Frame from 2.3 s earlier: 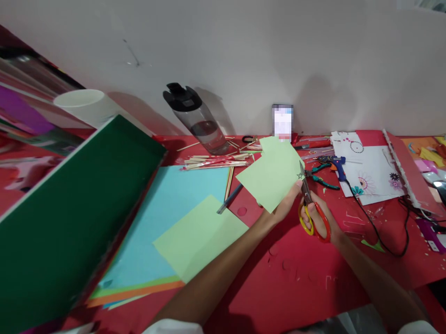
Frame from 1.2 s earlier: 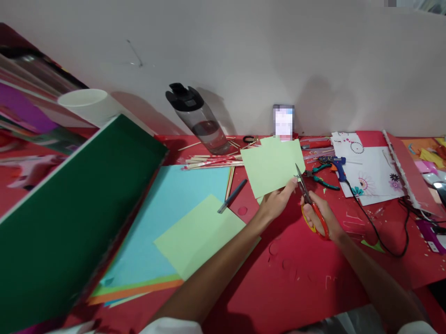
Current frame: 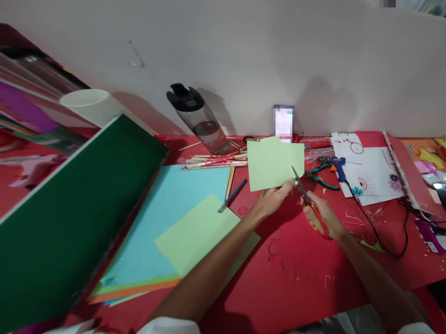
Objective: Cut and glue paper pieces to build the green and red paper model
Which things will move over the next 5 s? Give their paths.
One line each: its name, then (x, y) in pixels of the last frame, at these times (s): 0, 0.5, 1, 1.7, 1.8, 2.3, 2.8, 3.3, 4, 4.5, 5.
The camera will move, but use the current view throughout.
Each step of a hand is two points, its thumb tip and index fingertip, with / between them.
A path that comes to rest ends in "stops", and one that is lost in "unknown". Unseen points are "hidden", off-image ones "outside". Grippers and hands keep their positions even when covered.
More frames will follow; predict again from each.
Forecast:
light green paper piece with drawn star: (275, 165) (276, 163) (276, 163) (285, 155) (292, 154) (303, 155) (303, 155) (307, 159) (304, 169) stops
left hand: (295, 178)/(289, 196) (293, 179)/(287, 197) (294, 179)/(287, 197) (297, 178)/(290, 186) (296, 177)/(291, 180) (292, 174)/(290, 181) (290, 176)/(290, 182) (292, 173)/(287, 182) stops

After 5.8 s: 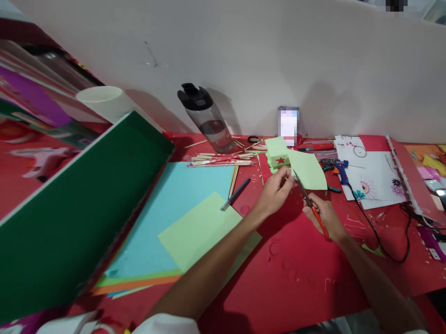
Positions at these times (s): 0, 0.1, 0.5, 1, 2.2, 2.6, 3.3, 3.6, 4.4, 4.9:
light green paper piece with drawn star: (308, 170) (308, 170) (309, 170) (309, 170) (291, 162) (291, 162) (290, 162) (290, 162) (291, 162) (294, 161)
left hand: (295, 175)/(290, 184) (295, 175)/(290, 184) (296, 176)/(291, 184) (298, 177)/(292, 185) (302, 178)/(298, 194) (302, 178)/(298, 194) (302, 178)/(297, 194) (302, 179)/(296, 195) (301, 181)/(294, 190) (301, 181)/(296, 186)

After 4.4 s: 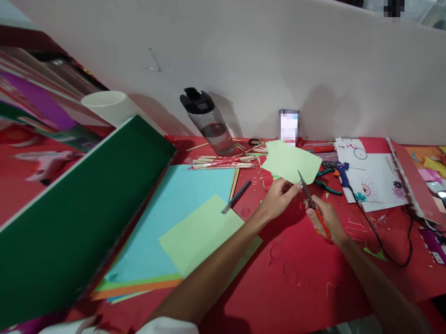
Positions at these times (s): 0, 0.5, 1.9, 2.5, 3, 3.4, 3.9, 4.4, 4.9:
light green paper piece with drawn star: (292, 164) (295, 164) (304, 169) (305, 167) (305, 168) (304, 169) (315, 175) (307, 167) (308, 174)
left hand: (302, 183)/(295, 192) (302, 183)/(297, 189) (299, 178)/(298, 182) (299, 178)/(301, 180) unknown

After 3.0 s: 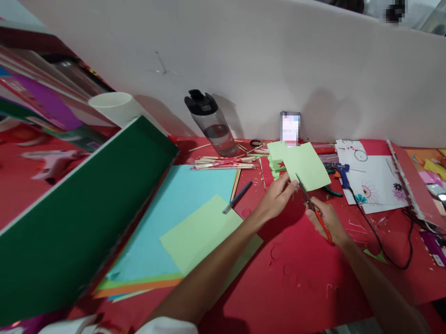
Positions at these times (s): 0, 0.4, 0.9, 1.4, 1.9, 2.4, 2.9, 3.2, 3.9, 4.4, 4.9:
red and yellow scissors: (313, 208) (314, 207) (314, 208) (313, 207) (313, 207) (312, 209) (311, 210) (310, 211) (311, 208) (306, 192) (305, 188)
light green paper piece with drawn star: (305, 169) (305, 170) (316, 176) (308, 168) (308, 175) (307, 175) (307, 174) (308, 177) (293, 165) (287, 160) (287, 157)
right hand: (303, 211)/(309, 215) (303, 210)/(309, 214) (303, 210)/(307, 214) (303, 212)/(309, 215) (303, 214)/(306, 211) (302, 213)/(310, 205) (304, 215)/(310, 206) (306, 217)/(304, 199) (313, 213)/(307, 181) (311, 193)/(290, 172) (312, 188)/(291, 172)

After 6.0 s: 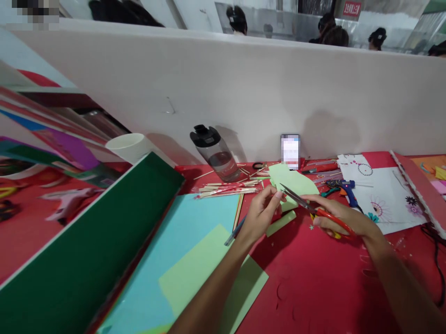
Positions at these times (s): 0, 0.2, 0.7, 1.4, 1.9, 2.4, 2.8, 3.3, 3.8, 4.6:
red and yellow scissors: (314, 211) (316, 211) (317, 219) (315, 215) (312, 214) (307, 213) stops
light green paper piece with drawn star: (296, 184) (297, 181) (300, 182) (307, 185) (304, 186) (300, 187) (299, 186) (297, 186) (294, 185) (299, 183)
left hand: (284, 191)/(281, 202) (281, 190)/(278, 203) (281, 201)/(272, 210) (278, 192)/(273, 196) (282, 190)/(276, 198) (277, 190)/(271, 196) (277, 187)/(272, 194) stops
right hand: (309, 222)/(299, 199) (311, 221)/(300, 199) (312, 228)/(299, 207) (309, 222)/(296, 199) (302, 223)/(292, 201) (302, 221)/(290, 201) (299, 222)/(288, 202) (298, 224)/(287, 201) (303, 227)/(292, 203) (303, 219)/(297, 206)

